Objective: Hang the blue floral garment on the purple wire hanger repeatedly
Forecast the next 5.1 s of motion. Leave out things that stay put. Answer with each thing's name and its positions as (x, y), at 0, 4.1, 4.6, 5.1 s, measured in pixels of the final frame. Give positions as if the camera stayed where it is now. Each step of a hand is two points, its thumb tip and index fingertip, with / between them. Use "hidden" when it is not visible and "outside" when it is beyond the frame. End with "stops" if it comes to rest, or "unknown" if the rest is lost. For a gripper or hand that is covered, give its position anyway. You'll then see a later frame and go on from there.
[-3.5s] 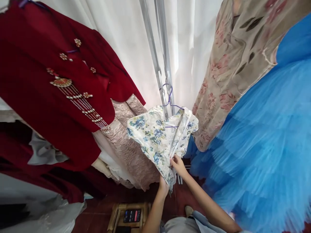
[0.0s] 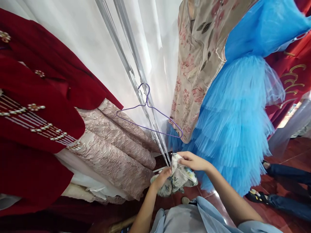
blue floral garment: (175, 177) (151, 145) (154, 147) (157, 146)
right hand: (177, 164)/(178, 168) (159, 160)/(160, 163) (147, 122)/(147, 126) (145, 115)/(142, 119)

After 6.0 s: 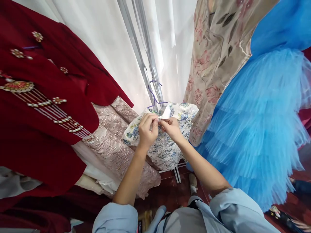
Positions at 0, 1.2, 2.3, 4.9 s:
blue floral garment: (163, 139) (164, 149) (168, 158) hidden
left hand: (157, 117)/(159, 119) (133, 152)/(136, 153) (152, 173)/(150, 168) unknown
right hand: (159, 121)/(159, 127) (169, 163)/(169, 154) (172, 125)/(175, 128) (187, 179)/(181, 175)

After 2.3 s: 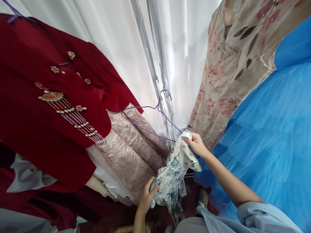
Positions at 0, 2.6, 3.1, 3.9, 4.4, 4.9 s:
blue floral garment: (175, 172) hidden (163, 165) (169, 153) (169, 156) (171, 159)
purple wire hanger: (155, 118) hidden hidden (172, 111) stops
right hand: (181, 137)/(184, 141) (195, 199)/(188, 193) (201, 198)/(200, 198) (175, 169)/(179, 173) (168, 122)/(171, 123) (172, 111)/(173, 111)

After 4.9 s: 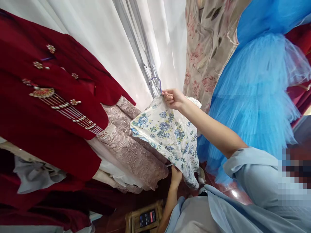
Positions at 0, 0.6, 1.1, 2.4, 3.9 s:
blue floral garment: (168, 135) (168, 135) (170, 127) (170, 139) (185, 154)
right hand: (162, 93)/(163, 92) (166, 101)/(167, 103) (166, 103)/(167, 107) (172, 153)/(172, 145) (217, 136)/(216, 138)

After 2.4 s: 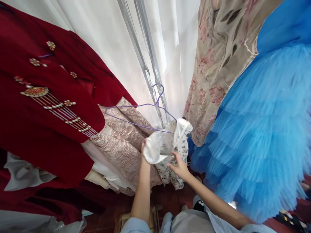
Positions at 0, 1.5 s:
blue floral garment: (168, 148) (180, 173)
right hand: (168, 164)/(169, 155) (220, 156)/(218, 156)

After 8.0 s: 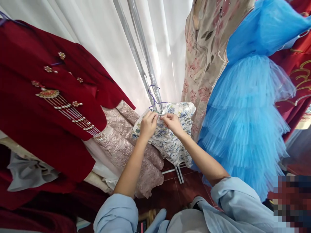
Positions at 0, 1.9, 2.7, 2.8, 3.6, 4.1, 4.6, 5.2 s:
blue floral garment: (166, 135) (172, 146) (182, 188) (183, 179) (176, 150) (166, 146) (151, 139) (171, 140)
left hand: (157, 116)/(159, 117) (154, 144)/(157, 145) (164, 184)/(166, 185) (160, 185)/(162, 185) (170, 166)/(173, 161) (128, 145)/(129, 144) (128, 107)/(126, 107) (138, 124)/(140, 116)
right hand: (160, 117)/(163, 121) (167, 164)/(170, 147) (196, 171)/(194, 170) (195, 158)/(196, 158) unknown

